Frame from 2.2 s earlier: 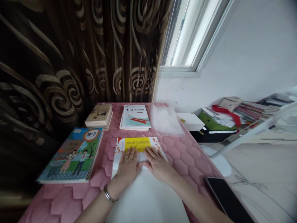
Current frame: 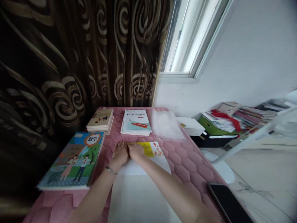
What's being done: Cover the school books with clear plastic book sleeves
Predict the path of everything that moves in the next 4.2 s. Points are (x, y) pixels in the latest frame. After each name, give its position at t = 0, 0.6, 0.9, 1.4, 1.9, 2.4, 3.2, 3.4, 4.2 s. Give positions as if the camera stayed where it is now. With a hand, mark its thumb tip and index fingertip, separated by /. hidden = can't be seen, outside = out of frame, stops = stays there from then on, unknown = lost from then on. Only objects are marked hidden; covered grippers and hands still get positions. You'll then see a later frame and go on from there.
left hand: (126, 150)/(126, 142) (128, 149)/(126, 142) (128, 149)/(125, 142) (144, 150)/(142, 142) (158, 158)/(154, 150) (168, 167)/(162, 157) (167, 168)/(161, 157) (167, 168)/(160, 157) (162, 222)/(168, 213)
right hand: (131, 148)/(127, 144) (158, 151)/(155, 143) (160, 149)/(157, 144) (162, 150)/(157, 142) unknown

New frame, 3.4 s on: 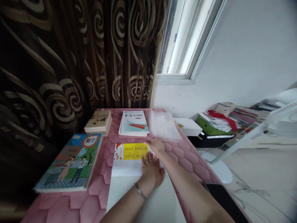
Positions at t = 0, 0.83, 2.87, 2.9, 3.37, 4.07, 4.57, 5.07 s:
yellow book with orange-white borders in a clear sleeve: (138, 180) (141, 183) (133, 172) stops
left hand: (163, 168)/(157, 158) (158, 222)/(163, 212) (108, 176)/(116, 168) (108, 176)/(116, 168) (107, 170)/(109, 165) (102, 193)/(106, 199) stops
right hand: (146, 141)/(151, 143) (141, 148)/(143, 144) (162, 163)/(144, 157) (152, 166)/(139, 158) (120, 193)/(117, 175) (112, 153)/(111, 145) (108, 196)/(104, 178) (111, 160)/(109, 153)

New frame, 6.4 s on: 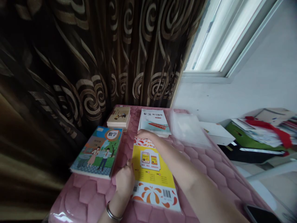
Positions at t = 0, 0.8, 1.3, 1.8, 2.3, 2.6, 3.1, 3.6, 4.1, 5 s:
left hand: (126, 167)/(129, 164) (124, 172)/(129, 165) (123, 176)/(128, 165) (122, 180)/(128, 167) (128, 168)/(132, 157) (129, 167)/(132, 160) (127, 192)/(130, 178) (126, 193)/(131, 191) (127, 186)/(129, 189) (128, 192)/(129, 195)
right hand: (135, 138)/(138, 140) (133, 137)/(136, 136) (133, 137)/(135, 135) (134, 138)/(136, 136) (133, 138)/(135, 135) (130, 149)/(135, 138) (131, 138)/(138, 137) (131, 138)/(138, 138) (129, 148)/(128, 146) (129, 188)/(128, 185)

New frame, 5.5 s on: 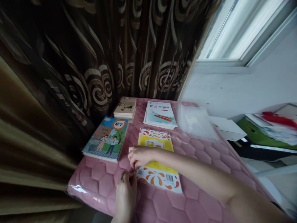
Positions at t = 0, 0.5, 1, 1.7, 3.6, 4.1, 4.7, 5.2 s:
yellow book with orange-white borders in a clear sleeve: (157, 156) (157, 156) (157, 156) (156, 156) (157, 155) (157, 153) (165, 132) (170, 139)
left hand: (132, 174)/(134, 177) (133, 171)/(134, 178) (130, 173)/(133, 177) (130, 172)/(133, 176) (141, 150)/(141, 144) (150, 146)/(147, 145) (178, 155)/(174, 142) (151, 129)/(147, 120)
right hand: (135, 171)/(134, 170) (134, 169)/(135, 170) (133, 168)/(133, 169) (131, 160)/(133, 157) (164, 143)/(163, 136) (155, 155)/(154, 151) (161, 141)/(161, 133) (187, 141)/(181, 134)

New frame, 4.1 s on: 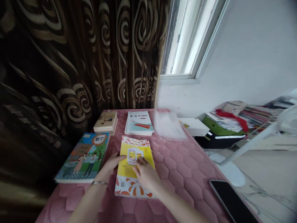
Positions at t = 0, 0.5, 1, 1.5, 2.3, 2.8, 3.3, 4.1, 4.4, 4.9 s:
yellow book with orange-white borders in a clear sleeve: (135, 164) (135, 141) (142, 147) (140, 137) (142, 132) (143, 150) (144, 155) stops
left hand: (129, 157)/(127, 156) (150, 161)/(147, 150) (126, 140)/(123, 133) (127, 135)/(124, 133) (130, 139)/(128, 136) unknown
right hand: (134, 166)/(135, 161) (130, 151)/(132, 144) (154, 147)/(151, 141) (149, 139)/(148, 135) (152, 133)/(151, 129) (151, 139)/(149, 142) (152, 145)/(150, 147) (151, 163)/(148, 153) (165, 167)/(159, 160) (142, 183)/(140, 174)

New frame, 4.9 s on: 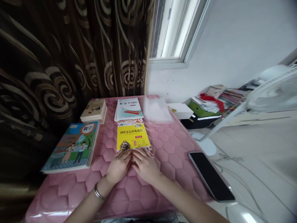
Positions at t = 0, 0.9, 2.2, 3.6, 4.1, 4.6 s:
left hand: (130, 161)/(135, 154) (120, 163)/(124, 163) (119, 147)/(116, 147) (120, 125)/(119, 125) (125, 120)/(123, 118) (108, 146)/(108, 142)
right hand: (132, 164)/(130, 156) (152, 158)/(148, 157) (148, 146)/(146, 145) (146, 139)/(150, 142) (151, 134)/(151, 137) (153, 140)/(151, 143)

